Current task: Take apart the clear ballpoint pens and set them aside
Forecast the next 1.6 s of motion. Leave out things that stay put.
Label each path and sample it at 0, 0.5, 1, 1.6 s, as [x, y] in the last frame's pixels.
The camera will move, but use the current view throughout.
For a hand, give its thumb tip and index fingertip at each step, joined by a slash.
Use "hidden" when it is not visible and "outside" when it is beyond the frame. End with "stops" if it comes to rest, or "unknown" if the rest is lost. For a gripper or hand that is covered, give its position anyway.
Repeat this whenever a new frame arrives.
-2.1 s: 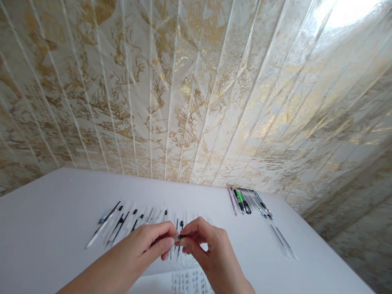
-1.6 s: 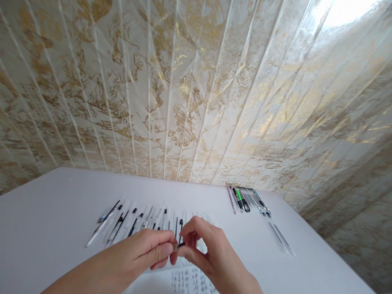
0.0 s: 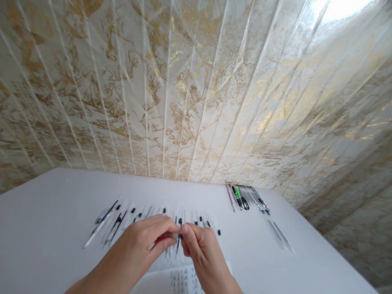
clear ballpoint pen: [173, 233] [171, 233] [167, 233] [164, 233]
right hand: [183, 224]/[186, 253] [183, 227]/[184, 248] [182, 229]/[181, 240] [181, 219]/[187, 244]

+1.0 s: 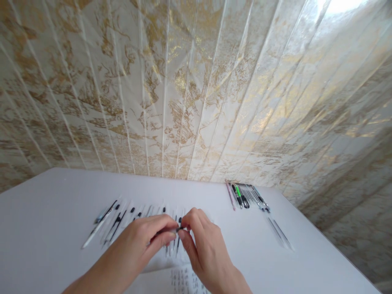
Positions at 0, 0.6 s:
right hand: [182, 228]/[181, 239] [181, 218]/[186, 243]

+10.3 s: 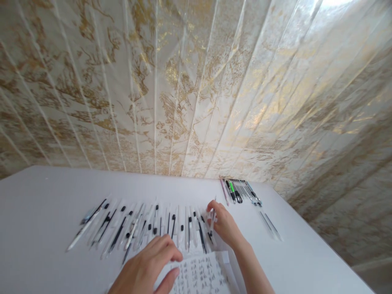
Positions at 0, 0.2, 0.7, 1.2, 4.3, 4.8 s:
clear ballpoint pen: [213, 219] [213, 220] [226, 233] [205, 226] hidden hidden
clear ballpoint pen: hidden hidden hidden hidden [207, 218] [215, 221]
left hand: [173, 267]/[180, 267] [185, 234]/[188, 226] [176, 235]/[180, 240] [177, 239]/[180, 249] unknown
right hand: [215, 221]/[209, 213] [204, 221]/[203, 213] [204, 222]/[188, 210] [190, 222]/[191, 235] [217, 222]/[214, 220] [219, 222]/[214, 222]

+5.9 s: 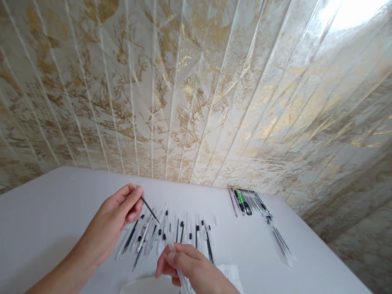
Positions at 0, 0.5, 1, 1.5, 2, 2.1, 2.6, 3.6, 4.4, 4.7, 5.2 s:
clear ballpoint pen: [179, 268] [175, 270] [175, 256] [163, 228] [167, 233] [168, 233] [169, 238] [175, 239] [176, 241] [180, 247] [183, 236]
black ink refill: [149, 207] [157, 218] [174, 263] hidden hidden hidden hidden hidden hidden hidden hidden
black pen end plug: hidden hidden hidden [189, 227] [182, 224] [182, 224] [182, 237] [184, 238] [187, 244] [188, 246] [186, 236]
left hand: [146, 187]/[141, 203] [157, 196]/[151, 212] [183, 230]/[183, 242] [172, 225]/[173, 236] [173, 233]/[179, 242] [174, 234]/[179, 244] [175, 239]/[179, 251] [178, 241]/[182, 252] [179, 243]/[181, 257] [179, 246]/[182, 257] [173, 238]/[187, 232]
right hand: [170, 259]/[160, 278] [167, 262]/[154, 289] [167, 245]/[160, 258] [186, 231]/[185, 218] [183, 229]/[183, 231] [183, 230]/[182, 230] [180, 239]/[181, 240] [186, 233]/[188, 245] [185, 236]/[188, 248] [187, 229]/[195, 250] [191, 222]/[194, 246]

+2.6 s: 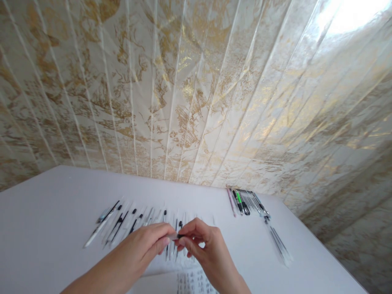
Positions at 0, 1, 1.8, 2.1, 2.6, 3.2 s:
clear ballpoint pen: [168, 238] [173, 239] [174, 241] [179, 246] [182, 236] [263, 240]
black pen end plug: [180, 237] [183, 237] [186, 243] [187, 245] [185, 235] [290, 239]
left hand: [173, 238]/[177, 250] [176, 240]/[181, 251] [178, 243]/[179, 256] [177, 245]/[180, 257] [172, 237]/[185, 232] [224, 213]/[222, 211]
right hand: [178, 238]/[179, 239] [185, 232]/[186, 244] [183, 235]/[186, 247] [186, 229]/[193, 250] [189, 221]/[192, 246] [241, 228]/[239, 243]

